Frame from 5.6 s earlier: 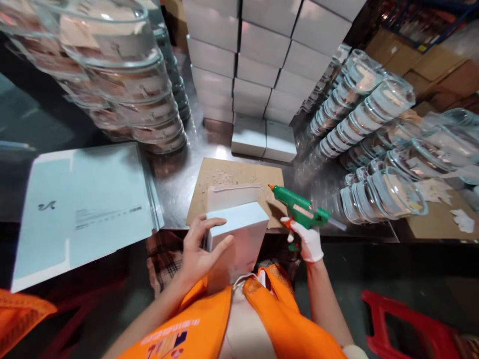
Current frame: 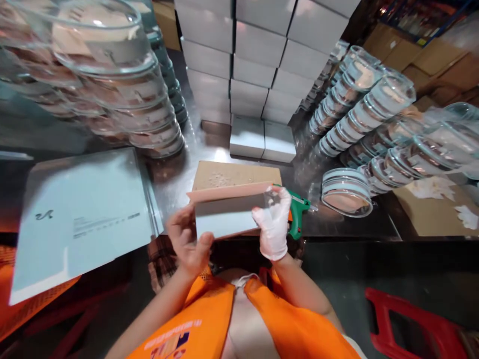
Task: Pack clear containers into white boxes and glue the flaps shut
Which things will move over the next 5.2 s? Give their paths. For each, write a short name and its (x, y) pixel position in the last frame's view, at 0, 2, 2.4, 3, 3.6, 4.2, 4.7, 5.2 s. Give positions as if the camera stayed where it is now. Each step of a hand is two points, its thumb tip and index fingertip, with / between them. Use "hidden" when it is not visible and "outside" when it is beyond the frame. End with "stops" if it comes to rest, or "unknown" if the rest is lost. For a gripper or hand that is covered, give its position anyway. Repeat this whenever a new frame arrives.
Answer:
green hot glue gun: (296, 208) hidden hidden (278, 201) stops
white cardboard box: (231, 212) (237, 241) (231, 250) (236, 261) (223, 251) (188, 151) (205, 129) (209, 130)
white cardboard box: (84, 216) (84, 216) (84, 216) (84, 216) (84, 216) (84, 216) (94, 209) (193, 202)
left hand: (206, 230)/(192, 207) (230, 235)/(226, 225) (220, 234)/(215, 224) (220, 235)/(200, 213) (217, 221)/(214, 221) (80, 178)/(47, 164) (91, 194)/(48, 200) (145, 211)/(122, 197)

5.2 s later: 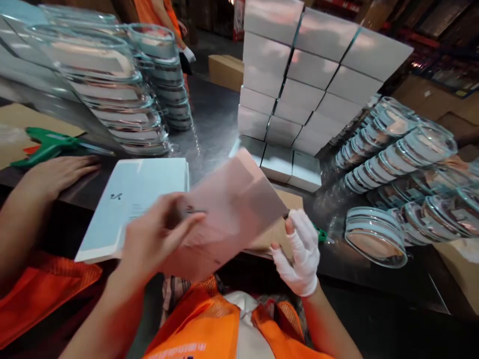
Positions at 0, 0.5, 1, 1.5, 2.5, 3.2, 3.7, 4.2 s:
green hot glue gun: (322, 236) (322, 236) (322, 236) (322, 236) (326, 236) (283, 274) (309, 237) (317, 233)
white cardboard box: (221, 217) (186, 300) (210, 249) (257, 262) (240, 268) (253, 259) (244, 260) (252, 266)
left hand: (188, 218)/(173, 203) (190, 283)/(198, 250) (185, 277)/(181, 245) (236, 299)/(233, 272) (232, 253)/(231, 243) (253, 263)/(252, 253) (232, 255)/(232, 245) (241, 263)/(239, 251)
right hand: (275, 243)/(283, 223) (240, 298)/(223, 297) (277, 282)/(278, 242) unknown

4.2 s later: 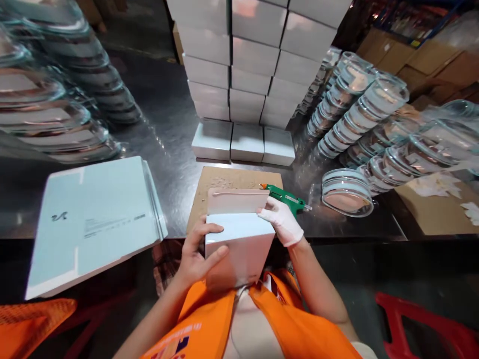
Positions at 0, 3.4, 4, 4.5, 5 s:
green hot glue gun: (287, 198) (287, 198) (288, 203) (318, 200) (260, 254)
white cardboard box: (237, 244) (228, 220) (230, 223) (234, 246) (241, 245)
right hand: (253, 212)/(253, 205) (255, 220)/(254, 195) (288, 222)/(293, 219) (297, 225)/(297, 232) (254, 259)/(260, 262)

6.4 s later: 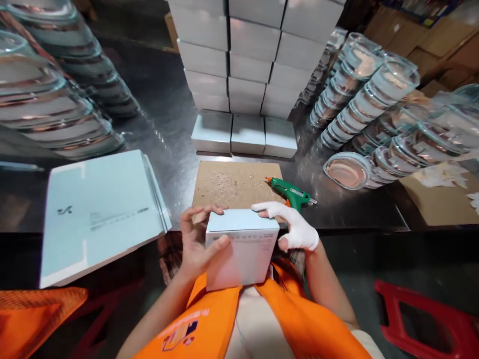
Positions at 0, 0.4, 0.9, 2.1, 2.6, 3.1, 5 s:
white cardboard box: (241, 248) (240, 246) (226, 227) (287, 126) stops
white cardboard box: (100, 213) (100, 213) (100, 213) (100, 213) (156, 203) (203, 195) (245, 233)
left hand: (225, 234)/(205, 214) (230, 231)/(224, 228) (207, 205)/(200, 205) (143, 232)/(94, 223) unknown
right hand: (278, 247)/(256, 218) (263, 236)/(249, 224) unknown

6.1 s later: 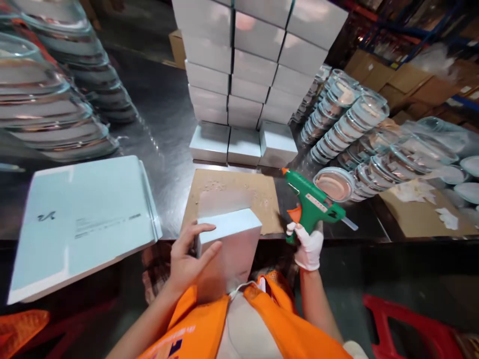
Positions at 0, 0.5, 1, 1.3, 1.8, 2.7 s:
green hot glue gun: (313, 199) (264, 247) (287, 225) (285, 201) stops
white cardboard box: (227, 249) (240, 241) (235, 242) (231, 242) (237, 245) (229, 255)
left hand: (215, 241)/(212, 232) (236, 240)/(232, 231) (227, 241)/(222, 232) (219, 239)/(213, 230) (222, 241)/(213, 226) (207, 239)/(210, 233)
right hand: (293, 222)/(297, 224) (247, 257)/(257, 261) (272, 239)/(277, 243) (285, 207)/(280, 217) (256, 209)/(252, 203) (248, 246)/(236, 233)

